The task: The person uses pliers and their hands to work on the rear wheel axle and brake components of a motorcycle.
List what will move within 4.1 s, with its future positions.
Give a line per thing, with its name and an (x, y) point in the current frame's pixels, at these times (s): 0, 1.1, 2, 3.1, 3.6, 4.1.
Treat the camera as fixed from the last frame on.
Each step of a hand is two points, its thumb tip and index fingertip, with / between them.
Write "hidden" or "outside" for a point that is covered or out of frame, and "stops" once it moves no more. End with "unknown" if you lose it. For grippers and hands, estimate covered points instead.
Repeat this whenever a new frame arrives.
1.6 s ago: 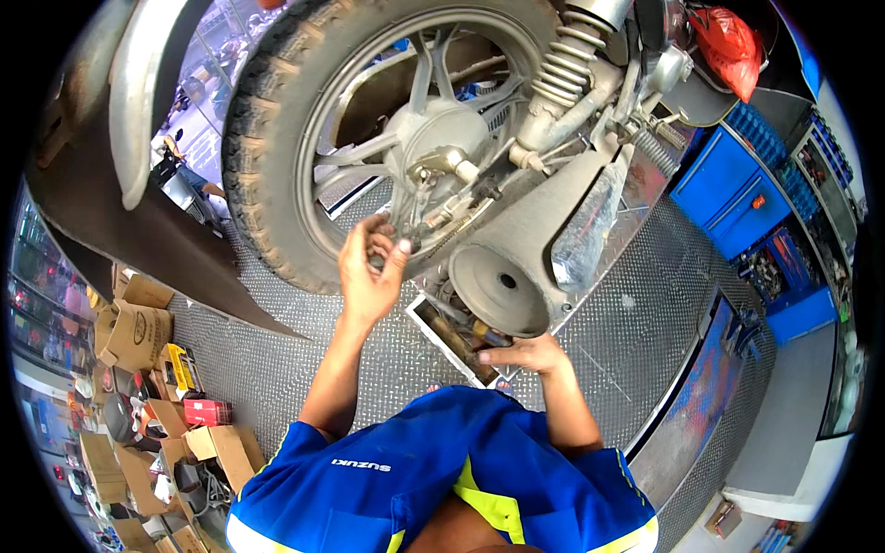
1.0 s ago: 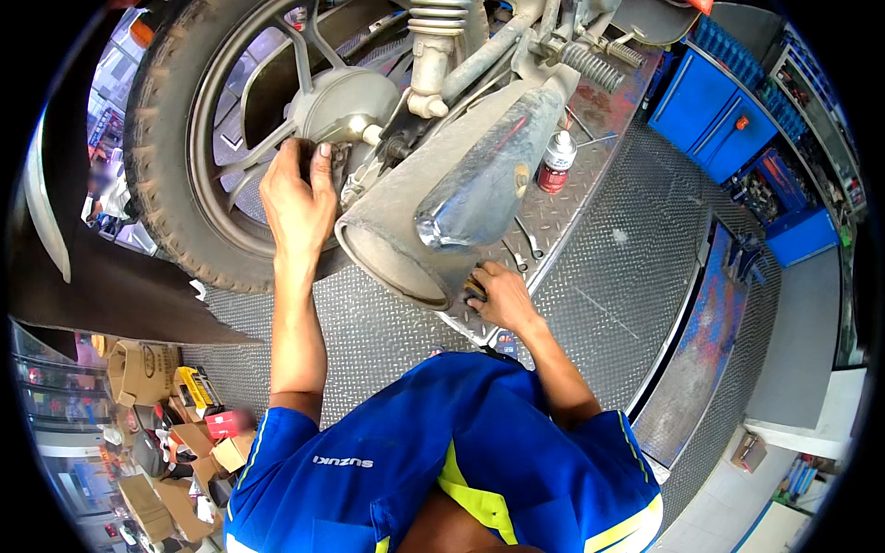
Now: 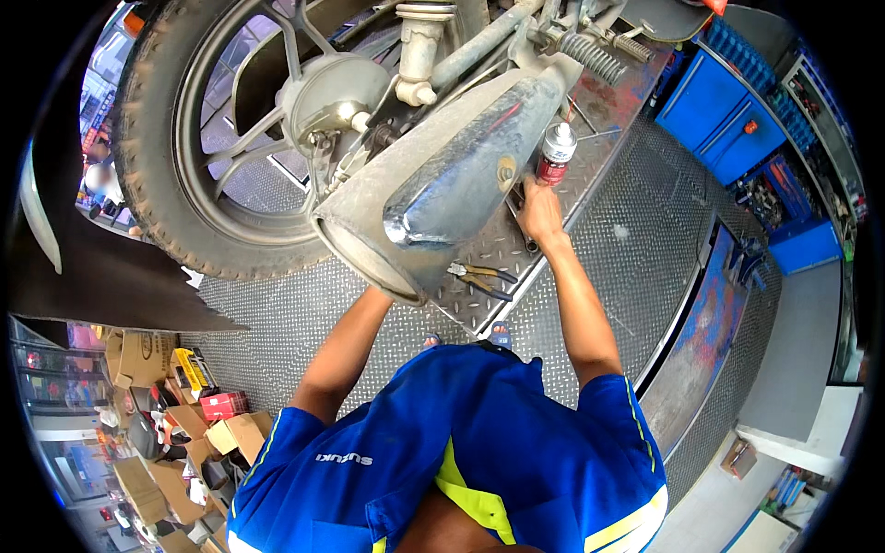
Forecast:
left hand: (449, 247)/(445, 232) (452, 236)/(456, 221) (441, 237)/(439, 230) (418, 240)/(422, 240) (393, 242)/(407, 234) (387, 241)/(395, 235)
right hand: (530, 204)/(528, 189) (509, 186)/(505, 179) (492, 176)/(484, 163) (487, 185)/(483, 175) (428, 237)/(430, 230) (402, 239)/(403, 232)

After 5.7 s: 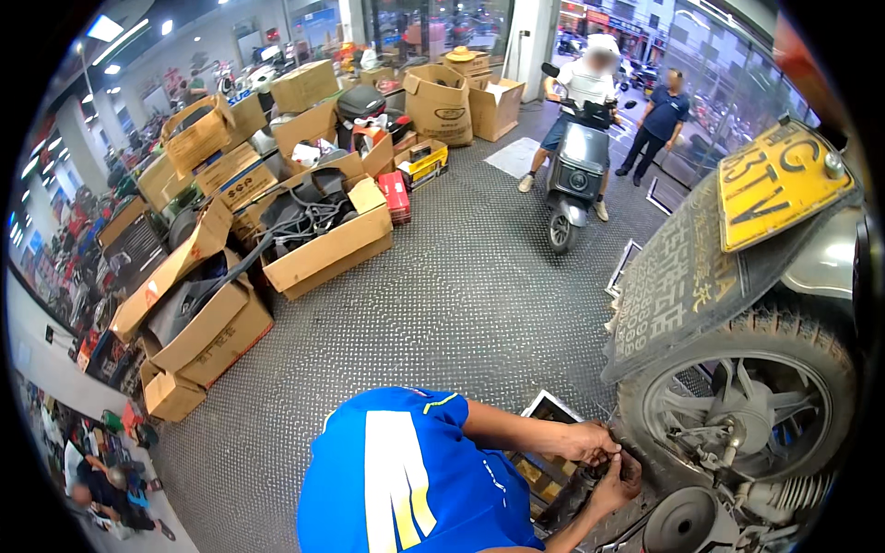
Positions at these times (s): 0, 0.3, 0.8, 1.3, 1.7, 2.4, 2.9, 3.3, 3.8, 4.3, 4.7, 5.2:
small metal bolt: (617, 451) (613, 444) (611, 448) (615, 458) (613, 460) (613, 460) (607, 463) (603, 464) (657, 452) (722, 429) stops
left hand: (620, 448)/(615, 454) (614, 442)/(609, 447) (613, 445)/(607, 447) (616, 454)/(613, 456) (615, 455)/(613, 457) (613, 457)/(612, 457) (608, 459)/(607, 458) (602, 461)/(599, 461) (648, 447)/(647, 444) (718, 428)/(730, 420) (720, 425)/(724, 416) (713, 426)/(711, 418)
right hand: (618, 456)/(621, 454) (613, 447)/(616, 447) (607, 452)/(614, 447) (614, 460)/(618, 455) (613, 461)/(611, 461) (612, 464)/(613, 463) (606, 466)/(608, 468) (602, 468)/(604, 470) (654, 465)/(646, 465) (689, 449)/(683, 458) (687, 447)/(679, 454) outside

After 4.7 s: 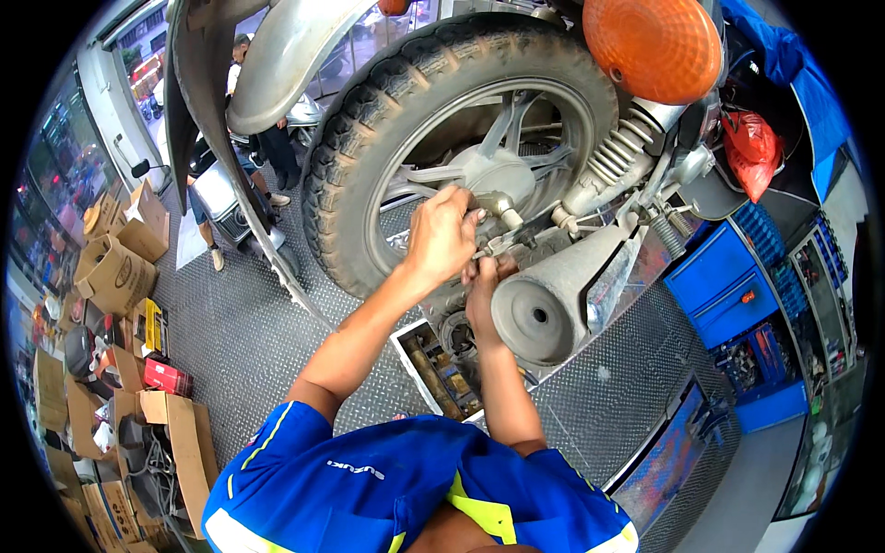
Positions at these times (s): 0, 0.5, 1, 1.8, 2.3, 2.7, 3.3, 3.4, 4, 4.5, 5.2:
left hand: (475, 215)/(468, 207) (472, 222)/(463, 220) (465, 215)/(474, 225) (475, 208)/(484, 205) (476, 207)/(484, 204) (479, 203)/(483, 203) (488, 207)/(494, 207) (489, 208)/(495, 207) (488, 205)/(492, 202) (481, 205)/(487, 202) (469, 213)/(475, 211)
right hand: (482, 253)/(484, 264) (646, 256)/(641, 260) (504, 213)/(508, 207) (505, 212)/(514, 202) (507, 210)/(517, 200) (507, 209)/(514, 198) (514, 211)/(520, 198) (513, 209)/(520, 200) (510, 211)/(516, 201) (506, 209)/(512, 201) (499, 202)/(504, 207)

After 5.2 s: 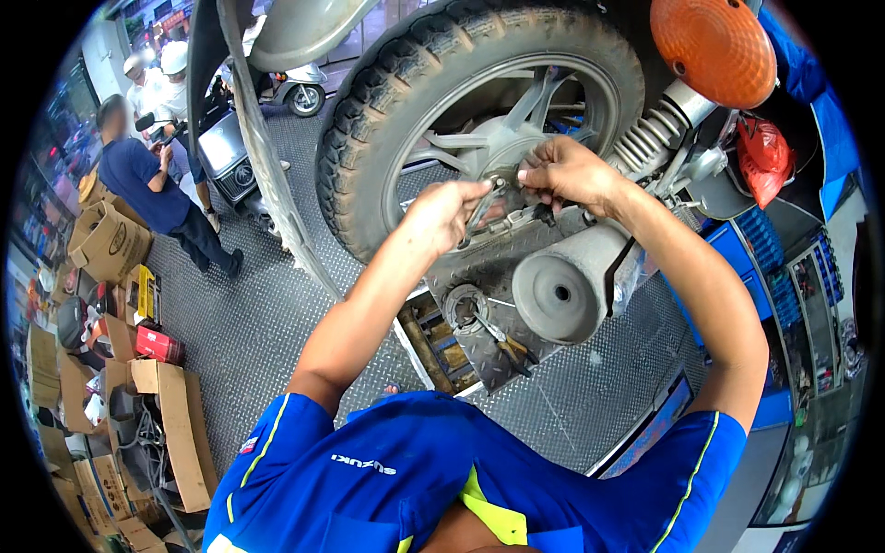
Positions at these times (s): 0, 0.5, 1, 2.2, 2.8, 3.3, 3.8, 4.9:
left hand: (485, 185)/(490, 184) (504, 198)/(494, 173) (526, 187)/(525, 179) (534, 167)/(531, 162) (502, 179)/(495, 175) (480, 179)/(479, 189) (495, 176)/(487, 191) (502, 177)/(501, 183)
right hand: (518, 177)/(523, 182) (515, 183)/(530, 186) (533, 180)/(541, 188) (550, 170)/(556, 170) (527, 171)/(538, 179) (523, 178)/(526, 170) stops

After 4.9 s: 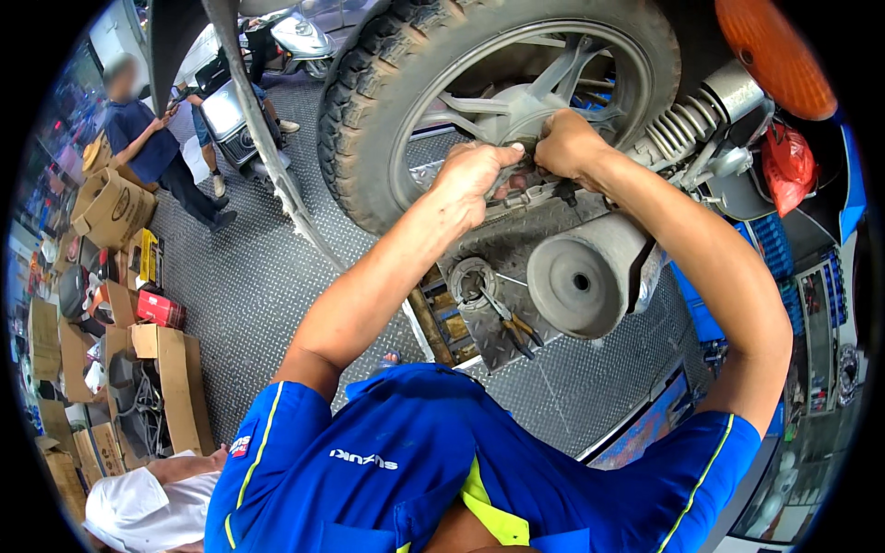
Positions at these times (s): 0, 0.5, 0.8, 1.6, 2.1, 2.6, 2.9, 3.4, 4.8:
right hand: (540, 153)/(542, 146) (543, 159)/(540, 153) (539, 161)/(540, 159) (661, 363)/(665, 365) (471, 249)/(486, 244) (459, 240)/(481, 241) (468, 243)/(483, 243) (579, 353)/(589, 336) (546, 173)/(546, 160)

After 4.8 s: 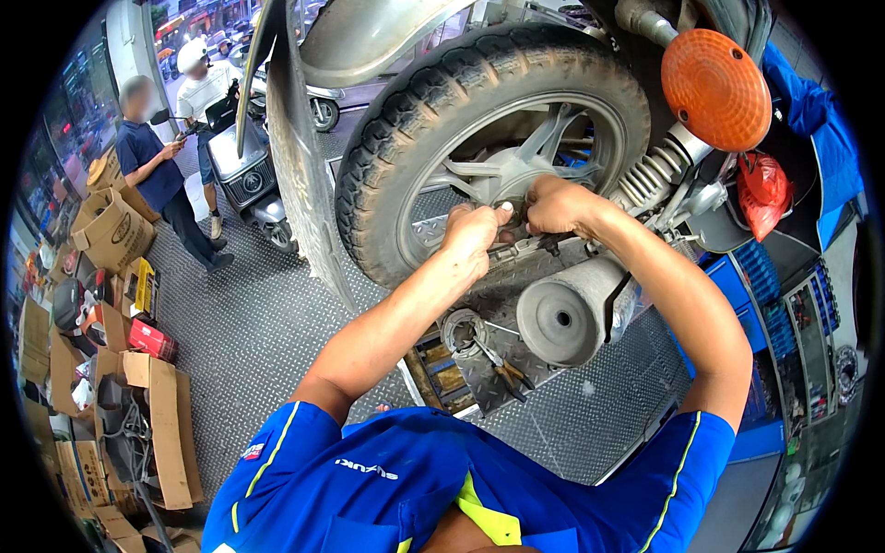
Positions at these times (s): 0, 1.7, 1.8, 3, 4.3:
right hand: (533, 228)/(532, 216) (538, 206)/(544, 202) (539, 206)/(544, 202) (538, 206)/(539, 204) (528, 204)/(531, 211)

